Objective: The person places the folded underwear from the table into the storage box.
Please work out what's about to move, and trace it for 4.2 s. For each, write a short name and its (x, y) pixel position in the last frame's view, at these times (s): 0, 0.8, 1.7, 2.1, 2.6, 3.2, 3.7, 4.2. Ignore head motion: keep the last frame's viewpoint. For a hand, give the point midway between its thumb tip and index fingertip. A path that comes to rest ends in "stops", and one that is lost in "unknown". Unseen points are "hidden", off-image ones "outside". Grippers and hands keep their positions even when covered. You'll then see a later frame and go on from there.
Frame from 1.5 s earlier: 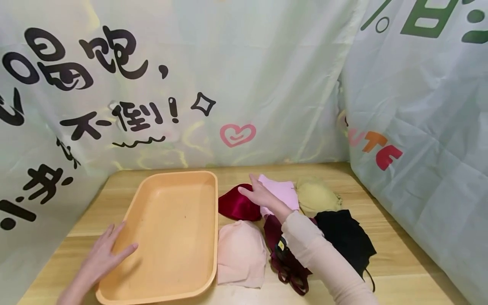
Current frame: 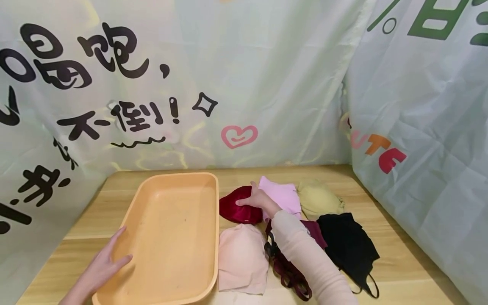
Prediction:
dark red satin bra: (239, 206) (246, 200) (238, 173) (226, 178) (209, 189) (205, 194) (201, 196) (198, 198)
right hand: (248, 193) (253, 189) (254, 161) (241, 166) (223, 176) (217, 186) (209, 190) (209, 194)

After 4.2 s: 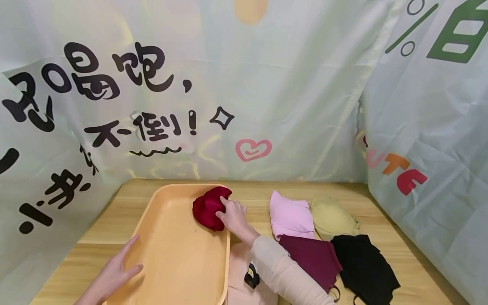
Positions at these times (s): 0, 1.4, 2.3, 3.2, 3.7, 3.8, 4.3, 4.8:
dark red satin bra: (210, 208) (202, 216) stops
right hand: (221, 205) (227, 209) (230, 226) (238, 238) (243, 248) (244, 249) (246, 251) (251, 254)

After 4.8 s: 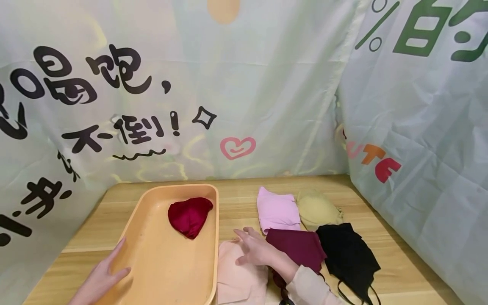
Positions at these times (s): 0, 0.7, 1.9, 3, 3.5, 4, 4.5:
pale peach bra: (241, 274) (242, 271) (241, 263) (240, 246) (223, 238) (196, 243) (190, 253)
right hand: (239, 249) (241, 251) (239, 240) (239, 224) (234, 214) (205, 222) (192, 239)

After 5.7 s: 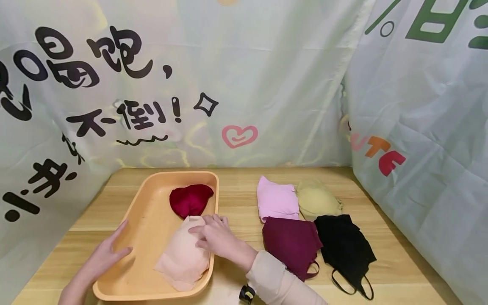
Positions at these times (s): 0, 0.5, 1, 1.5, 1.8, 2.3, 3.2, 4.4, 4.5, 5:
right hand: (195, 240) (199, 238) (207, 226) (221, 217) (232, 211) (244, 205) (259, 200) (271, 197) stops

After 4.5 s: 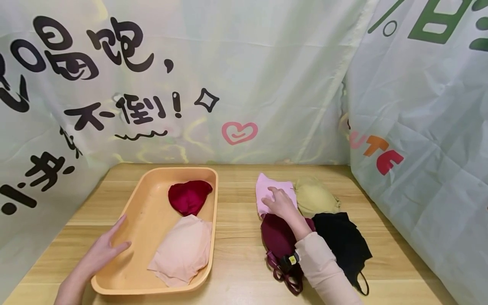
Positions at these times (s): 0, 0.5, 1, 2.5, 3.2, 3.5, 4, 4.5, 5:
lilac pink bra: (276, 195) (276, 195) (274, 194) (272, 192) (272, 181) (268, 177) (255, 176) (239, 180) (220, 185)
right hand: (270, 194) (273, 192) (282, 190) (290, 187) (287, 176) (283, 169) (273, 169) (256, 172) (236, 177)

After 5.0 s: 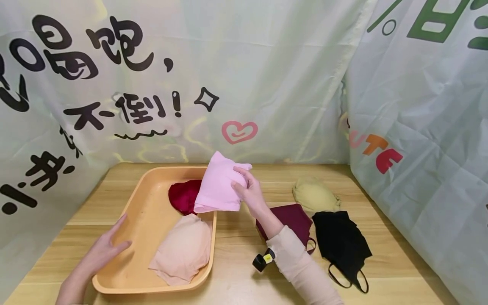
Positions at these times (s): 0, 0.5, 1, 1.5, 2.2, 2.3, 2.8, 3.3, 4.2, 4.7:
lilac pink bra: (220, 185) (211, 187) (203, 190) (201, 191) (195, 193) (195, 192) (191, 193) stops
right hand: (236, 176) (227, 178) (220, 181) (216, 182) (209, 179) (207, 178) (199, 182) (208, 183) (213, 195) (216, 202)

